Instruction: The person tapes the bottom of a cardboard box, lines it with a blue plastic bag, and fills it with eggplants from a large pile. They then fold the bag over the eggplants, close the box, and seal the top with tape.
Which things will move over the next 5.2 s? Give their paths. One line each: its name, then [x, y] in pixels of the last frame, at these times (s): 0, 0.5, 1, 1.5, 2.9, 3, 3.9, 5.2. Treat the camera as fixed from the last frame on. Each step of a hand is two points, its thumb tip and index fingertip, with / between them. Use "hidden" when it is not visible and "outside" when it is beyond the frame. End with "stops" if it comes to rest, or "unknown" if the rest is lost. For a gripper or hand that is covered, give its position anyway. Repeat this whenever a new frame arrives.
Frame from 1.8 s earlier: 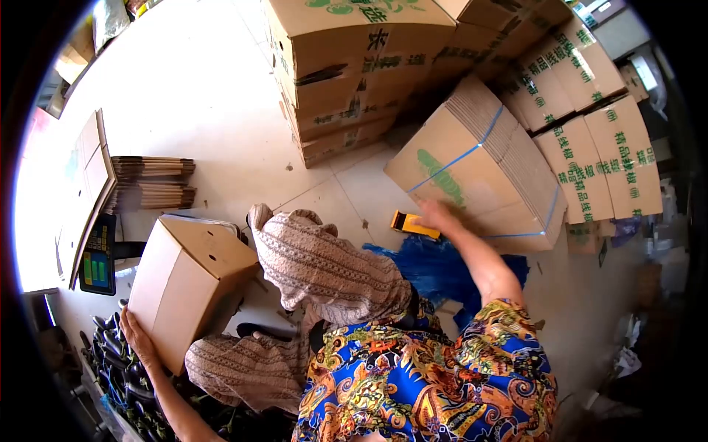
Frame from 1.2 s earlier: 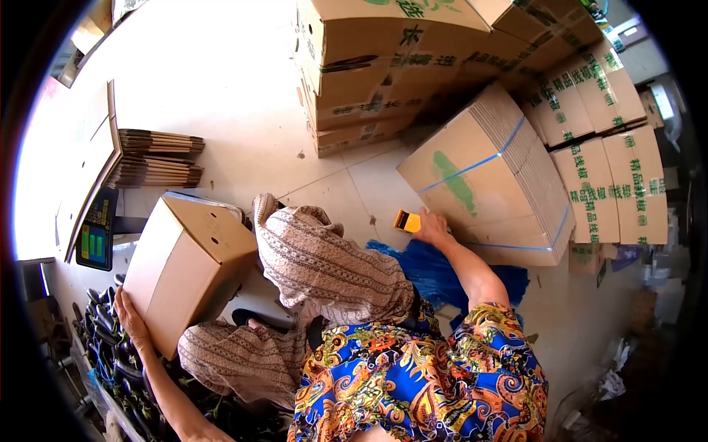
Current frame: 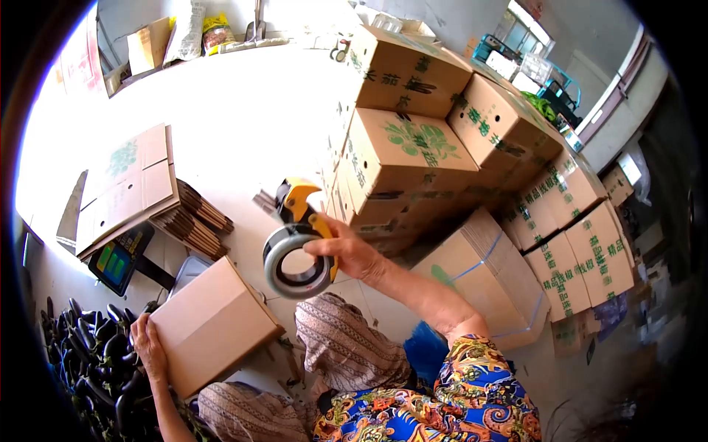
brown cardboard box: [212, 326] [211, 325] [193, 338] [190, 350] [167, 366] [167, 366] [205, 341] [193, 352]
yellow tape dispenser: [299, 241] [225, 246] [170, 283] [147, 325] [159, 341] [165, 336] [165, 340] [162, 344]
left hand: [147, 320]/[147, 316] [148, 320]/[146, 313] [144, 323]/[142, 316] [144, 329]/[137, 320] [121, 361]/[132, 363] [121, 378]/[128, 383] [166, 357]/[172, 357] [142, 321]/[130, 314]
right hand: [308, 247]/[297, 227] [241, 249]/[234, 229] [186, 301]/[180, 257] [171, 337]/[153, 306] [183, 351]/[166, 316] [189, 346]/[173, 312] [185, 345]/[172, 317] [186, 345]/[170, 320]

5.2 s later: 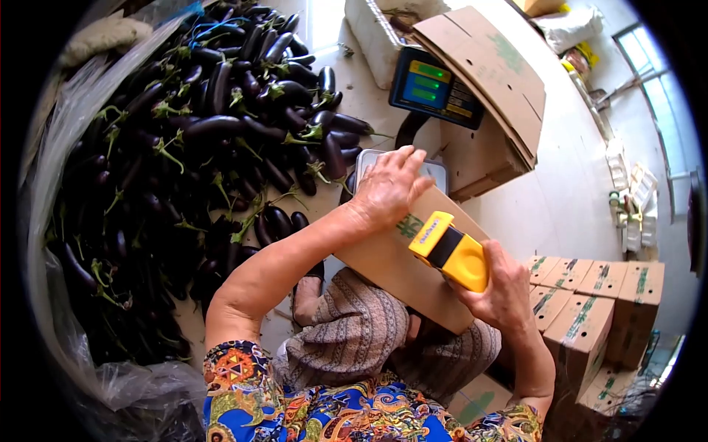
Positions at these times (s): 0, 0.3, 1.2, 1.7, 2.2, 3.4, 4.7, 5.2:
brown cardboard box: [407, 252] [418, 258] [454, 266] [435, 259] [452, 259] [464, 256] [434, 252] [435, 253]
yellow tape dispenser: [450, 252] [457, 264] [497, 305] [477, 305] [494, 290] hidden hidden hidden
left hand: [429, 180]/[416, 150] [421, 183]/[420, 164] [426, 183]/[417, 158] [409, 189]/[413, 178] [423, 181]/[416, 156] [415, 166]/[406, 147] [417, 168]/[397, 157] [423, 169]/[403, 157]
right hand: [457, 279]/[481, 254] [473, 292]/[492, 264] [495, 316]/[513, 298] [474, 312]/[484, 302] [473, 287]/[475, 285] unknown

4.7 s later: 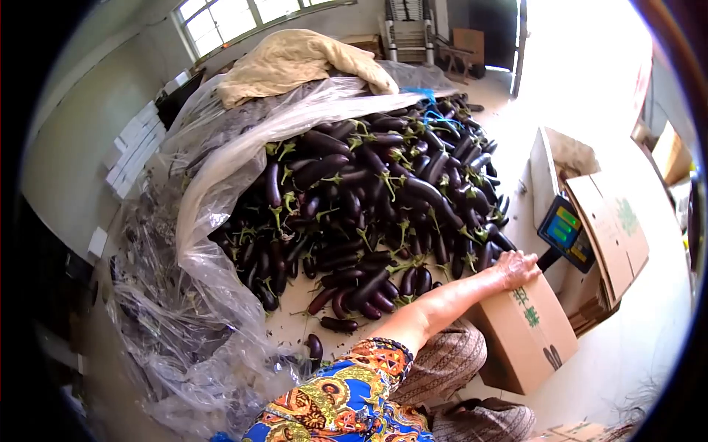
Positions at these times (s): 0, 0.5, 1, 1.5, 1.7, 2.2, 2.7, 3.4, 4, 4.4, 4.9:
brown cardboard box: [524, 329] [526, 331] [527, 320] [516, 292] [531, 296] [534, 312] [520, 330] [508, 353] [500, 366] [520, 354] [498, 351]
left hand: [538, 271]/[530, 262] [541, 274]/[533, 264] [525, 261]/[524, 255] [496, 234]/[493, 228] [487, 230]/[488, 231] [516, 268]/[512, 265] [489, 304]/[487, 301] [481, 319]/[475, 304] [502, 298]/[496, 303] [503, 325]/[511, 314] [480, 308]/[478, 306]

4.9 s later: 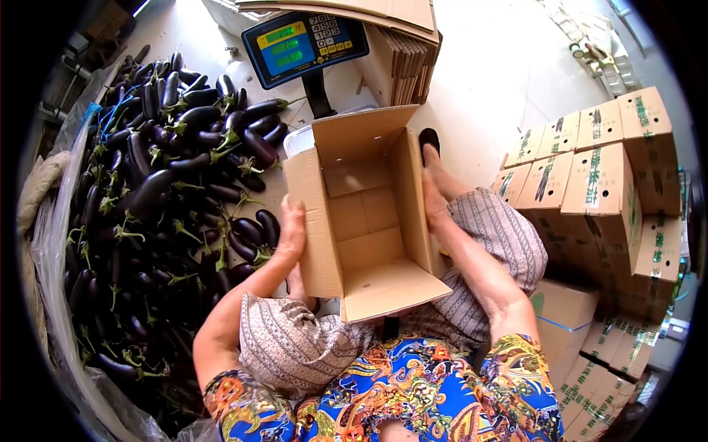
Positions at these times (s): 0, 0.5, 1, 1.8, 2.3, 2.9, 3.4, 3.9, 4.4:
brown cardboard box: [365, 215] [387, 204] stops
blue plastic bag: hidden hidden [474, 346] [433, 325] [449, 328] [522, 351] [535, 270] [337, 121] [367, 95]
left hand: [298, 200]/[298, 195] [291, 204]/[289, 198] [225, 181]/[223, 174] [274, 203]/[267, 178] [269, 195]/[265, 174] [525, 342]/[558, 301] [608, 257]/[596, 232] outside unknown
right hand: [420, 165]/[414, 166] [413, 182]/[420, 179] [498, 345]/[509, 334] [434, 339]/[439, 331] [459, 340]/[460, 340] [541, 339]/[543, 334] [528, 323]/[531, 298] [431, 353]/[429, 350] [532, 297]/[540, 275]

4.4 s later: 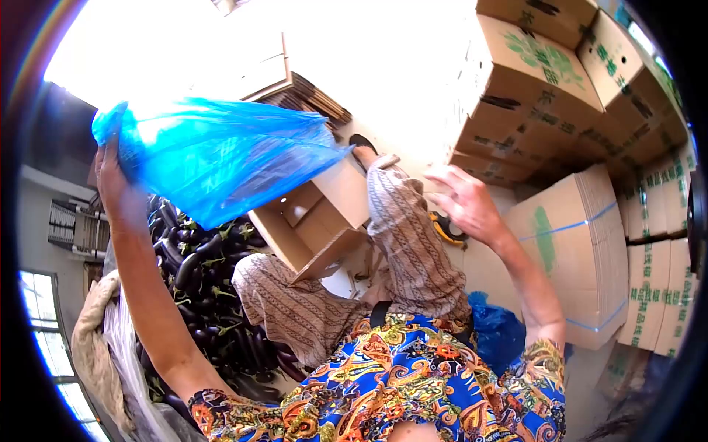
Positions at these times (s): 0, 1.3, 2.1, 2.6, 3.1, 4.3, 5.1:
blue plastic bag: [221, 155] [293, 186] [264, 175] [224, 203] [256, 182] [289, 202] [303, 196]
left hand: [114, 126]/[119, 108] [338, 231]/[339, 199] [197, 166]/[201, 163] [188, 158]/[198, 161] [225, 213]/[225, 210] [201, 202]/[206, 204] [234, 216]/[235, 218]
right hand: [431, 201]/[425, 177] [326, 113]/[307, 122] [304, 117]/[295, 120] [260, 158]/[269, 127] [308, 86]/[296, 88] [355, 98]/[348, 97] [363, 144]/[369, 146]

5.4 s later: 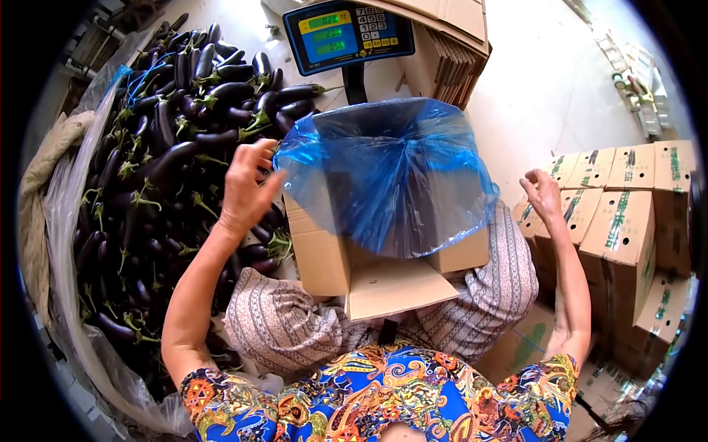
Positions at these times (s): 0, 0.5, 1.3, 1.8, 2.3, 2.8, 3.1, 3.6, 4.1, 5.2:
brown cardboard box: [385, 215] [385, 215] [385, 215] [385, 215] [385, 213] [382, 230] [378, 218] [367, 214] stops
blue plastic bag: [389, 175] [393, 171] [414, 241] [394, 220] [384, 220] [378, 234] [367, 223] [390, 195] [388, 200] [352, 229]
dark purple eggplant: hidden hidden hidden hidden hidden [231, 274] [231, 274] [231, 274] [235, 273] [430, 254]
left hand: [281, 173]/[277, 143] [349, 243]/[364, 195] [307, 311]/[308, 309] [296, 310]/[294, 302] [301, 252]/[303, 242] [304, 263]/[314, 255] [307, 257]/[318, 241] [273, 255]/[270, 248] [235, 278]/[239, 269] [303, 210]/[273, 179]
right hand: [515, 179]/[522, 176] [436, 221]/[435, 216] [523, 295]/[519, 291] [477, 290]/[469, 283] [485, 233]/[501, 206] [439, 247]/[471, 220] [461, 219]/[479, 205] [380, 233]/[381, 223] [379, 236]/[384, 232] [387, 240]/[419, 198]

